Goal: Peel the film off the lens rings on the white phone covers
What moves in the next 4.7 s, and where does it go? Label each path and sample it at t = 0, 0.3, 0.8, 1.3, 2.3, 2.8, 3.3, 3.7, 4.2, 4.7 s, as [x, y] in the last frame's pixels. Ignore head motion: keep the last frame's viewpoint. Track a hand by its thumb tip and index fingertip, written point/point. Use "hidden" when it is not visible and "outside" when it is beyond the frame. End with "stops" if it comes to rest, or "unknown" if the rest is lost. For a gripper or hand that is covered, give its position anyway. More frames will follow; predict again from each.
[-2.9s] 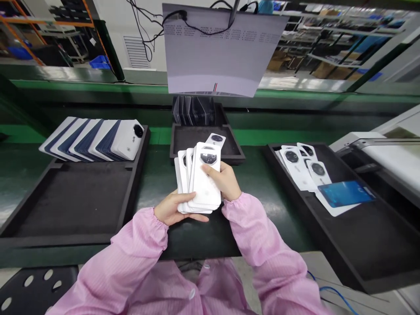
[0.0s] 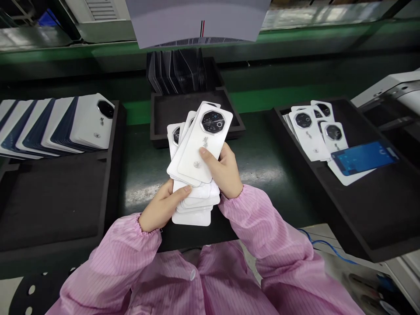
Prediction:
stack of white phone covers: [197, 164] [197, 161] [180, 170] [176, 164] [188, 172] [186, 173] [184, 171] [193, 179] [170, 176] [174, 167]
left hand: [192, 185]/[194, 174] [192, 191]/[186, 164] [177, 173]/[175, 157] [168, 170]/[169, 153] [165, 168]/[174, 158] [163, 171]/[177, 159] [161, 170]/[169, 157] [160, 178]/[172, 175] [157, 170]/[163, 164] [154, 166]/[162, 151]
right hand: [202, 149]/[205, 144] [202, 150]/[205, 142] [195, 161]/[190, 160] [194, 170]/[197, 132] [199, 156]/[207, 141] [200, 169]/[212, 135] [199, 175]/[208, 139] unknown

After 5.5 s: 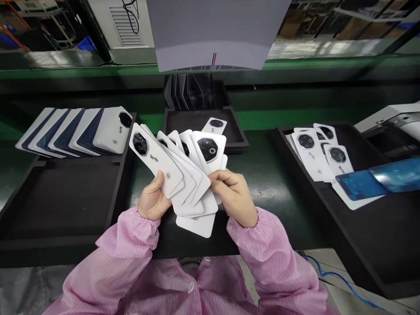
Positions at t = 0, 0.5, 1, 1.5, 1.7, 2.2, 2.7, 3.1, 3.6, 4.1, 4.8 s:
stack of white phone covers: [182, 178] [182, 178] [179, 178] [172, 178] [170, 177] [174, 178] [170, 177] [161, 173] [167, 173] [182, 183] [187, 190]
left hand: [161, 174]/[169, 160] [159, 173]/[168, 159] [157, 174]/[165, 158] [150, 173]/[153, 162] [148, 174]/[149, 161] [152, 173]/[160, 157] [149, 172]/[156, 156] [143, 171]/[145, 152] [155, 178]/[163, 168] [178, 197]/[165, 161] [191, 210]/[172, 173]
right hand: [208, 181]/[205, 189] [207, 183]/[203, 189] [206, 200]/[199, 181] [204, 209]/[197, 182] [204, 208]/[198, 182] [209, 208]/[198, 174] [208, 207]/[197, 172] [202, 210]/[187, 182] [206, 174]/[193, 174] [185, 199]/[212, 163] [177, 210]/[181, 192]

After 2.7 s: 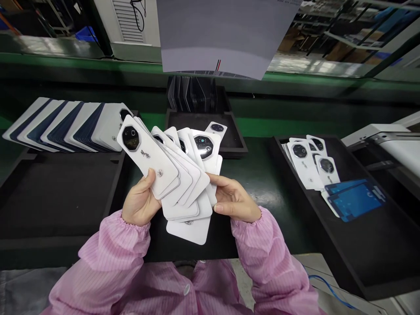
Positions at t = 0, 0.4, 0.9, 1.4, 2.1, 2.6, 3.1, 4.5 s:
stack of white phone covers: [175, 178] [165, 173] [171, 174] [185, 185] [189, 192] [190, 183] [180, 207] [178, 203]
left hand: [151, 171]/[158, 156] [146, 170]/[149, 152] [160, 179]/[167, 168] [181, 199]/[169, 162] [193, 213]/[175, 174] [191, 203]/[188, 184] [184, 219]/[195, 193] [175, 216]/[194, 196]
right hand: [214, 210]/[204, 175] [206, 213]/[192, 184] [211, 177]/[197, 176] [186, 201]/[215, 166] [178, 212]/[182, 194] [181, 206]/[180, 192] [188, 235]/[170, 216] unknown

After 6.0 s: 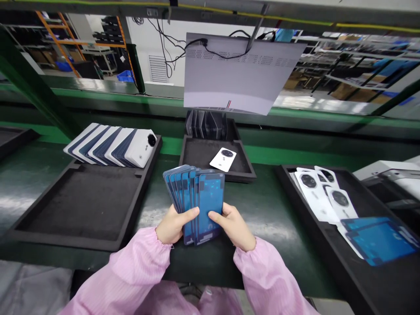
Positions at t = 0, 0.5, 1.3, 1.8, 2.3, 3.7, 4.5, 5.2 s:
stack of white phone covers: [197, 204] [197, 204] [205, 199] [203, 205] [200, 206] [200, 205] [205, 203] [204, 203]
left hand: [199, 207]/[199, 195] [196, 206]/[196, 193] [193, 207]/[193, 194] [196, 210]/[198, 197] [193, 204]/[195, 194] [195, 205]/[195, 193] [189, 198]/[193, 191] [191, 198]/[195, 187]
right hand: [210, 211]/[208, 204] [213, 212]/[210, 208] [234, 205]/[230, 199] [224, 209]/[220, 203] [220, 210]/[216, 203] [221, 210]/[218, 198] [230, 208]/[228, 195] [225, 209]/[226, 192]

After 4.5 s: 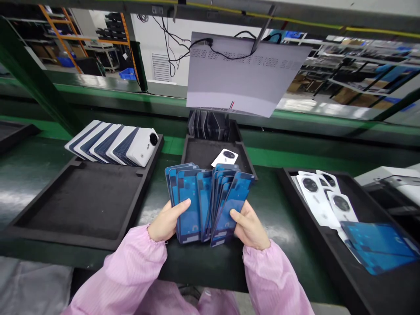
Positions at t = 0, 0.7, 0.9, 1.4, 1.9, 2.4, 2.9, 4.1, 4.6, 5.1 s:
stack of white phone covers: [207, 204] [206, 204] [205, 208] [206, 208] [209, 209] [205, 197] [184, 214] [215, 219] [204, 218] [204, 216]
single white phone cover: hidden hidden hidden hidden hidden hidden [187, 212] [217, 231] [202, 225] [202, 225]
left hand: [191, 199]/[195, 191] [193, 198]/[197, 187] [192, 196]/[202, 193] [206, 216]/[209, 200] [214, 222]/[191, 182] [219, 226]/[189, 185] [179, 204]/[206, 208] [202, 261]/[219, 247] [193, 248]/[220, 243] [195, 245]/[220, 246]
right hand: [233, 210]/[231, 197] [228, 211]/[228, 193] [222, 213]/[222, 196] [212, 220]/[216, 199] [203, 216]/[204, 201] [195, 213]/[197, 199] [203, 218]/[215, 177] [238, 200]/[242, 202] [222, 235]/[217, 228] [222, 237]/[215, 230]

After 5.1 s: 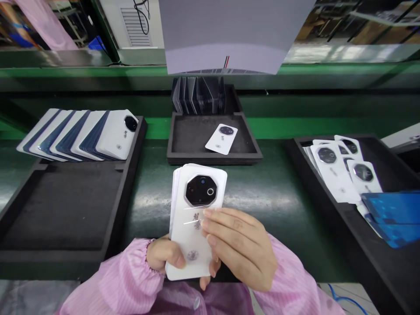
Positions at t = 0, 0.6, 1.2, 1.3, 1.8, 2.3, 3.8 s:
stack of white phone covers: [193, 222] [193, 223] [192, 225] [194, 227] [193, 228] [175, 218] [204, 221]
single white phone cover: [196, 223] [196, 223] [198, 219] [199, 222] [274, 173] [206, 213] [214, 237]
left hand: [182, 265]/[215, 263] [182, 264]/[216, 261] [185, 265]/[218, 258] [186, 264]/[217, 257] [184, 259]/[218, 247] [169, 261]/[202, 229] [195, 263]/[215, 247]
right hand: [214, 260]/[206, 248] [212, 255]/[205, 243] [209, 202]/[216, 173] [208, 199]/[218, 166] [308, 154]/[290, 153] [211, 183]/[215, 172] [232, 196]/[235, 193]

